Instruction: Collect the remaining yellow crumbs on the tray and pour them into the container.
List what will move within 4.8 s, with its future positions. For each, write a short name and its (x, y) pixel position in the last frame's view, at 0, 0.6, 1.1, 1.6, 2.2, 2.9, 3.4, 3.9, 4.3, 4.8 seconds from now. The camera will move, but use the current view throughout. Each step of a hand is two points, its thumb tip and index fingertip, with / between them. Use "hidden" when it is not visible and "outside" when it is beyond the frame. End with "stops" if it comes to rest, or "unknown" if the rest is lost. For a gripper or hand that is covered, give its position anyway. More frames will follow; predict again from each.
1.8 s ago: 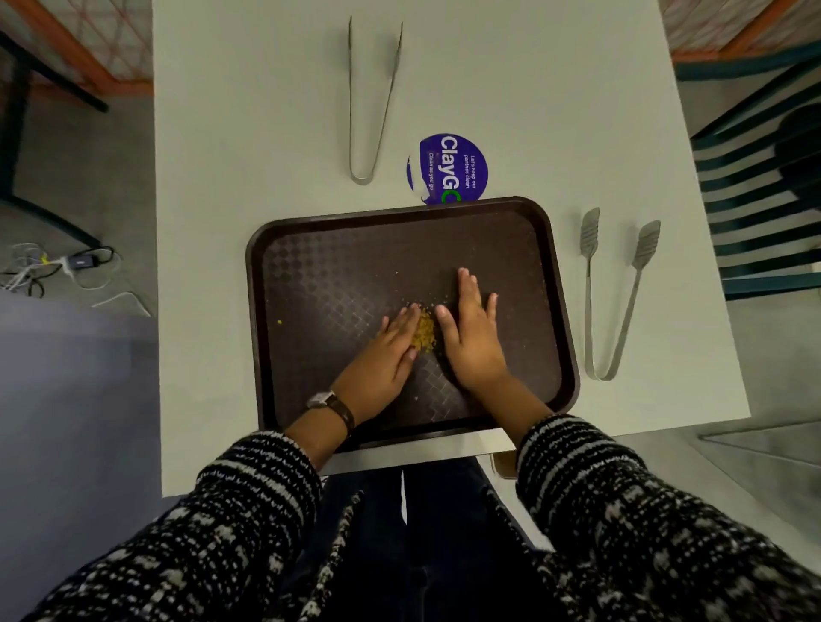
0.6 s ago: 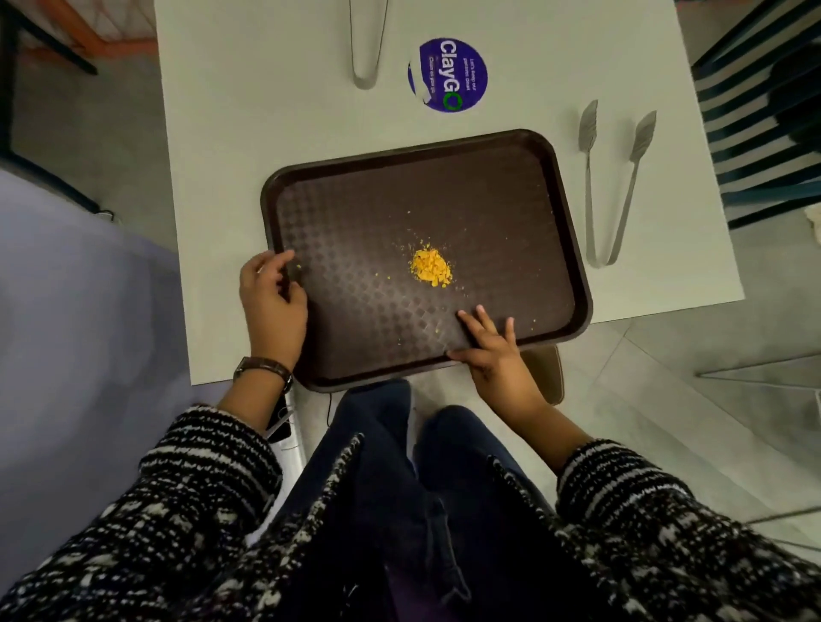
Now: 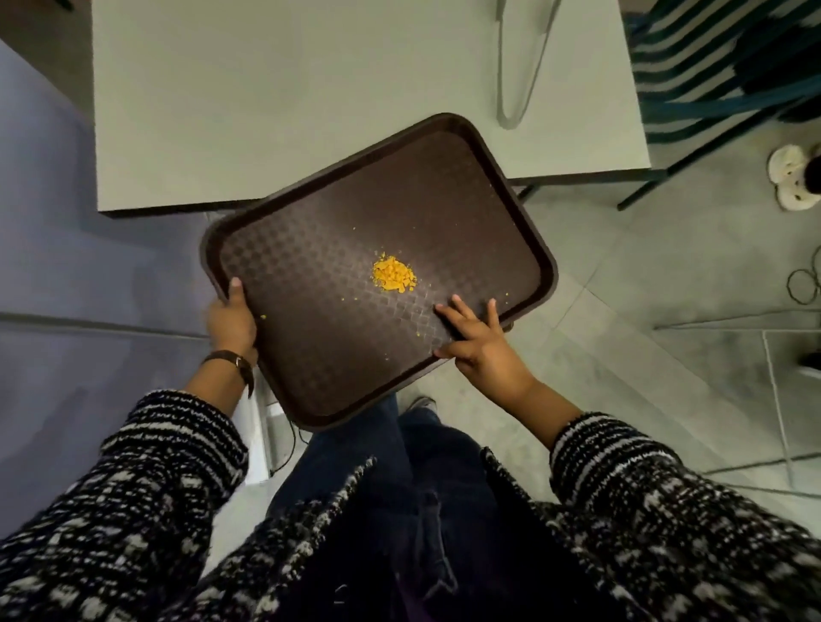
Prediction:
brown plastic tray: (381, 268) (417, 327) (399, 299) (442, 318) (472, 312) (491, 328) (495, 329) (494, 337) (497, 342) (502, 323)
pile of yellow crumbs: (394, 273) (430, 340) (415, 315) (441, 327) (461, 308) stops
left hand: (237, 275)/(243, 290) (300, 342)/(296, 348) (320, 307)/(312, 315) (404, 335)/(398, 335) (464, 334)/(452, 333) (475, 317)/(443, 291) (481, 320)/(474, 304) (480, 323)/(470, 303) (455, 345)/(459, 328) (331, 382)/(319, 371)
right hand: (462, 360)/(439, 357) (504, 415)/(511, 365) (450, 365)/(451, 372) (488, 380)/(483, 381) (510, 370)/(507, 380) (555, 361)/(548, 360) (554, 362)/(553, 366) (548, 376)/(543, 377) (568, 346)/(567, 363) (619, 291)/(594, 298)

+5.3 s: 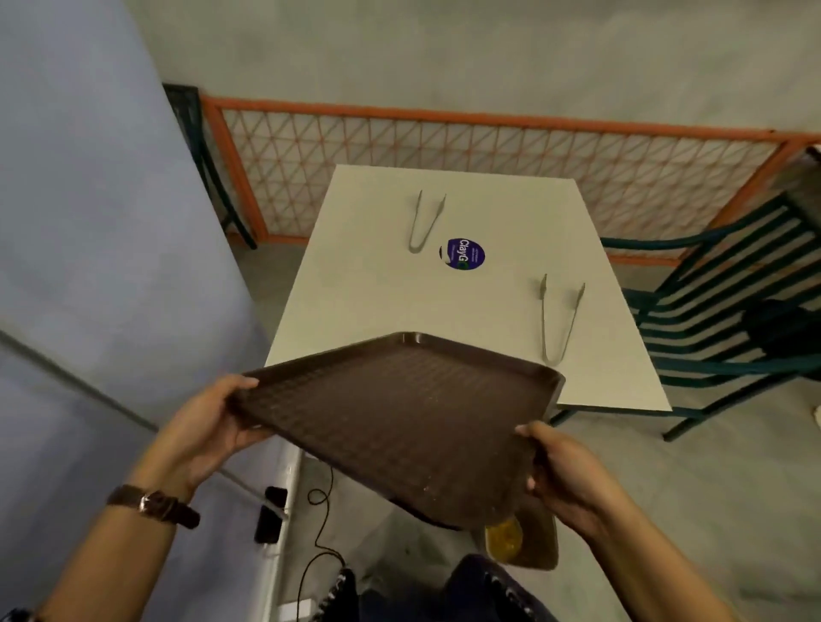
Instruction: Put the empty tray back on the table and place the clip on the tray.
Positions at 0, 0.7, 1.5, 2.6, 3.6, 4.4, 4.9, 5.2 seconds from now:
brown plastic tray: (413, 417) (406, 364) (402, 316) (406, 303) stops
metal tongs: (425, 222) (425, 222) (425, 222) (425, 222) (425, 222) (420, 207) (362, 253) (341, 277)
metal tongs: (559, 319) (559, 319) (559, 319) (559, 319) (550, 313) (509, 314) (465, 291) (437, 295)
left hand: (258, 380)/(275, 378) (328, 428)/(322, 407) (300, 335)/(304, 322) (323, 291)/(328, 283) (407, 249)/(417, 244) (424, 228)/(408, 216) (370, 276)/(353, 255) (351, 300)/(331, 278)
right hand: (515, 429)/(502, 431) (416, 416)/(401, 429) (494, 350)/(497, 346) (516, 319)/(521, 322) (532, 316)/(565, 321) (496, 322)/(529, 321) (457, 303)/(484, 293) (434, 306)/(458, 292)

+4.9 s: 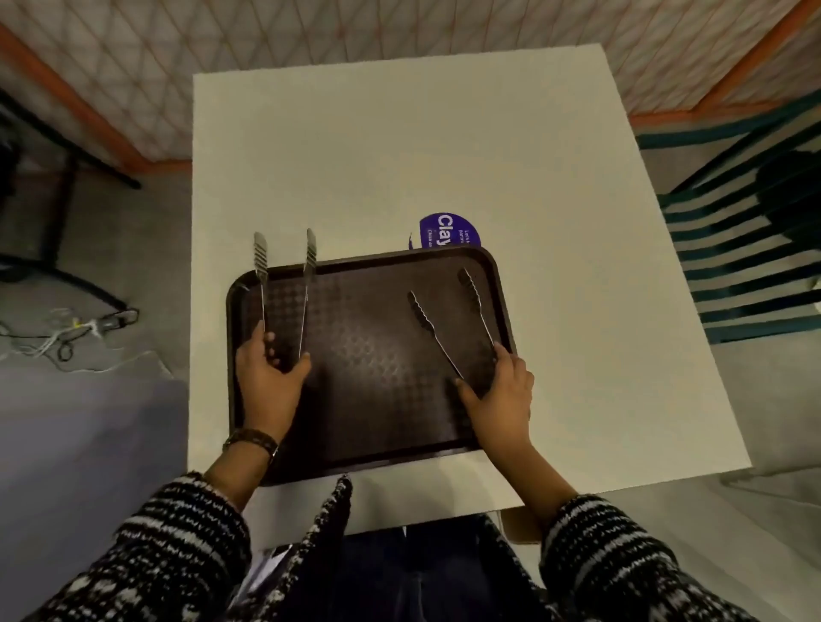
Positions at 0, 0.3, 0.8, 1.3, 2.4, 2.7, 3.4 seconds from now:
metal tongs: (283, 312) (259, 370) (270, 366) (281, 364) (317, 364) stops
metal tongs: (464, 336) (419, 337) (422, 343) (418, 344) (420, 355) (420, 355) (414, 357)
left hand: (309, 353)/(269, 317) (289, 408)/(243, 374) (295, 409)/(245, 374) (306, 408)/(259, 373) (257, 400)/(228, 380) (231, 409)/(238, 397) (311, 415)/(290, 391)
right hand: (458, 376)/(495, 343) (420, 372)/(453, 333) (409, 383)/(450, 347) (394, 375)/(443, 349) (503, 397)/(521, 368) (522, 405)/(523, 387) (406, 425)/(441, 378)

